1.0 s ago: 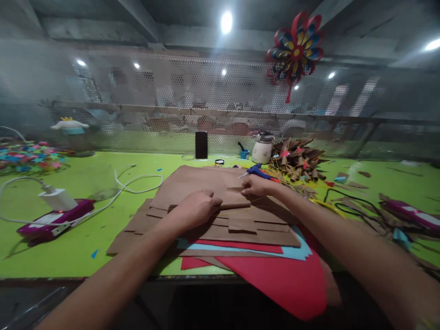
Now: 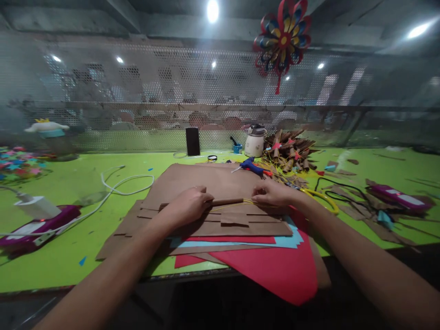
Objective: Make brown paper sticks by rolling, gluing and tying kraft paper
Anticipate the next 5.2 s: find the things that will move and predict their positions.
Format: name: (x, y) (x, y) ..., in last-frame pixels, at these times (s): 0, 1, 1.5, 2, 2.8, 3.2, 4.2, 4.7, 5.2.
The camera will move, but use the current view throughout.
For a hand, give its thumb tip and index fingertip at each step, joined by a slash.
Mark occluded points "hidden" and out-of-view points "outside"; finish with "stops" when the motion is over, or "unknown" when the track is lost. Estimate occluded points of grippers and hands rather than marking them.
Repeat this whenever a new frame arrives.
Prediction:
fringed brown paper stick with yellow string: (202, 204) (201, 203) (203, 204) (201, 205) (197, 208) (199, 209) (198, 212) (197, 213) (197, 215)
small kraft paper wrapper: (234, 216) (231, 217) (234, 216) (232, 214) (226, 199) (227, 199) (230, 198) (230, 204) (231, 207)
left hand: (212, 202)/(211, 204) (213, 203)/(211, 206) (212, 204)/(210, 207) (212, 204)/(208, 207) (213, 207)/(210, 211) (213, 208)/(208, 214) (228, 206)/(224, 207) (228, 208)/(224, 210) (228, 210)/(227, 214)
right hand: (254, 198)/(255, 200) (241, 229)/(238, 225) (246, 220)/(245, 227) (244, 219)/(244, 225) (235, 194)/(238, 199) (235, 195)/(235, 197) (241, 199)/(236, 199) (237, 208)/(234, 207) (238, 210)/(236, 209)

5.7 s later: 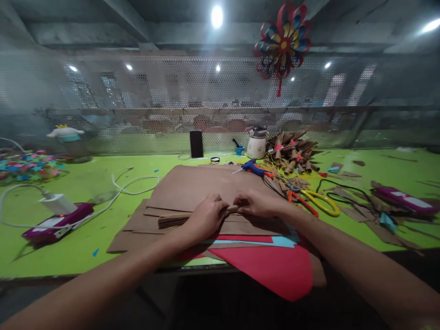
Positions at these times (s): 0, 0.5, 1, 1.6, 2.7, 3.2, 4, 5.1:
fringed brown paper stick with yellow string: (199, 215) (201, 214) (202, 213) (203, 212) (205, 209) (206, 206) (207, 201) (209, 197)
small kraft paper wrapper: (232, 208) (232, 207) (233, 208) (234, 207) (231, 207) (231, 205) (229, 200) (230, 196)
left hand: (230, 210)/(229, 213) (229, 208)/(231, 206) (231, 209)/(230, 211) (230, 209)/(230, 211) (226, 210)/(226, 206) (225, 205)/(229, 206) (224, 200)/(224, 205) (227, 198)/(226, 197)
right hand: (238, 211)/(235, 210) (238, 206)/(238, 209) (241, 204)/(239, 206) (242, 202)/(239, 205) (239, 203)/(242, 211) (239, 203)/(240, 208) (239, 203)/(237, 203) (236, 195)/(236, 198)

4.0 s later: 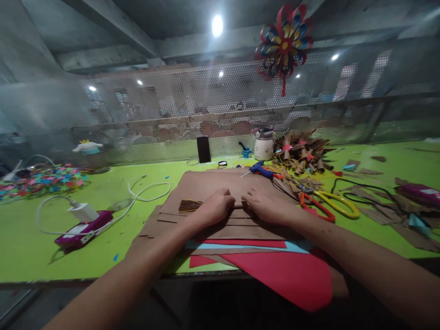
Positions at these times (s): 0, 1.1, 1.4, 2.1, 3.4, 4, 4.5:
fringed brown paper stick with yellow string: (216, 205) (218, 201) (219, 199) (219, 191) (220, 176) (219, 162) (227, 162)
small kraft paper wrapper: (239, 204) (239, 200) (240, 199) (240, 194) (236, 181) (232, 173) (234, 176)
left hand: (233, 203)/(234, 208) (236, 202)/(235, 200) (237, 199)/(235, 200) (236, 193)/(238, 193) (222, 172)/(218, 176) (234, 175)/(233, 166) (243, 177)/(250, 180)
right hand: (248, 207)/(246, 206) (245, 198)/(245, 201) (246, 196)/(244, 197) unknown

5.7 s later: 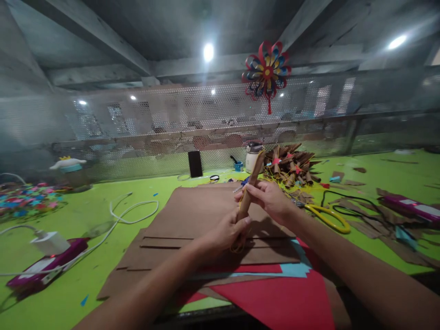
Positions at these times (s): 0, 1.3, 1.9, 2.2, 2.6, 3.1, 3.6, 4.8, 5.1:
fringed brown paper stick with yellow string: (248, 192) (209, 180) (198, 183) (210, 185) (217, 183) (217, 189) (221, 192) (223, 183) (223, 182)
small kraft paper wrapper: (243, 211) (220, 203) (207, 209) (220, 211) (224, 203) (227, 206) (229, 207) (232, 198) (232, 198)
left hand: (255, 220)/(247, 226) (220, 177)/(217, 183) (211, 178)/(206, 190) (221, 183)/(228, 190) (231, 189)/(244, 195) (231, 189)/(237, 202) (233, 191)/(236, 203) (234, 193)/(237, 194) (233, 191)/(237, 195)
right hand: (246, 187)/(243, 192) (223, 227)/(221, 242) (231, 260)/(242, 275) (234, 216)/(226, 217) (225, 218)/(219, 220) (222, 220)/(220, 213) (229, 213)/(227, 217) (233, 208)/(231, 218) (232, 209)/(234, 222)

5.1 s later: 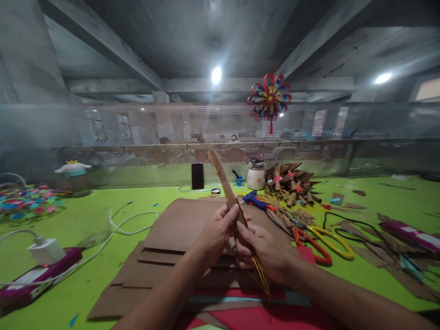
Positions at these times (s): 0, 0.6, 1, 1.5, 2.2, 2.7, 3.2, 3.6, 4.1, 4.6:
fringed brown paper stick with yellow string: (230, 197) (231, 199) (233, 202) (232, 196) (229, 197) (223, 197) (223, 205) (216, 212) (220, 212) (226, 216)
small kraft paper wrapper: (239, 214) (241, 216) (242, 218) (241, 214) (237, 213) (230, 212) (226, 224) (222, 228) (223, 227) (227, 234)
blue hot glue gun: (254, 200) (254, 200) (254, 200) (254, 200) (254, 200) (254, 200) (255, 199) (253, 195) (270, 178) (252, 210)
left hand: (240, 207)/(243, 211) (239, 209)/(242, 205) (241, 211)/(244, 209) (239, 207)/(244, 208) (236, 206)/(238, 211) (229, 204)/(230, 206) (226, 210)/(226, 213) (221, 216)/(221, 219) (224, 215)/(225, 218) (229, 220)/(230, 223)
right hand: (239, 225)/(240, 239) (243, 220)/(240, 235) (243, 220)/(237, 235) (242, 216)/(238, 230) (237, 228)/(233, 236) (267, 235)/(267, 244) (259, 200)/(262, 203) (256, 200)/(259, 196) (265, 182)/(266, 180) (258, 214)/(259, 227)

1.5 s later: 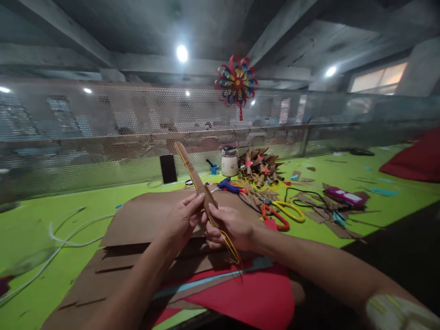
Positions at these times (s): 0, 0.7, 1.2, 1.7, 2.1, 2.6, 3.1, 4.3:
fringed brown paper stick with yellow string: (199, 187) (196, 189) (191, 189) (193, 197) (188, 206) (191, 205) (198, 208) (198, 206)
small kraft paper wrapper: (210, 204) (205, 204) (200, 203) (198, 216) (195, 220) (195, 219) (200, 225) (199, 224)
blue hot glue gun: (228, 186) (228, 186) (228, 186) (226, 186) (225, 183) (239, 164) (221, 197) (223, 198)
left hand: (207, 197)/(213, 197) (204, 197)/(207, 201) (198, 196)/(199, 198) (197, 202)/(197, 205) (193, 209)/(193, 211) (195, 207)/(197, 210) (201, 211)/(202, 213) (202, 210)/(202, 213)
right hand: (211, 206)/(206, 220) (205, 218)/(203, 226) (233, 219)/(235, 227) (231, 187)/(234, 189) (228, 187)/(231, 183) (234, 170)/(236, 168) (227, 201)/(229, 212) (228, 203)/(236, 213)

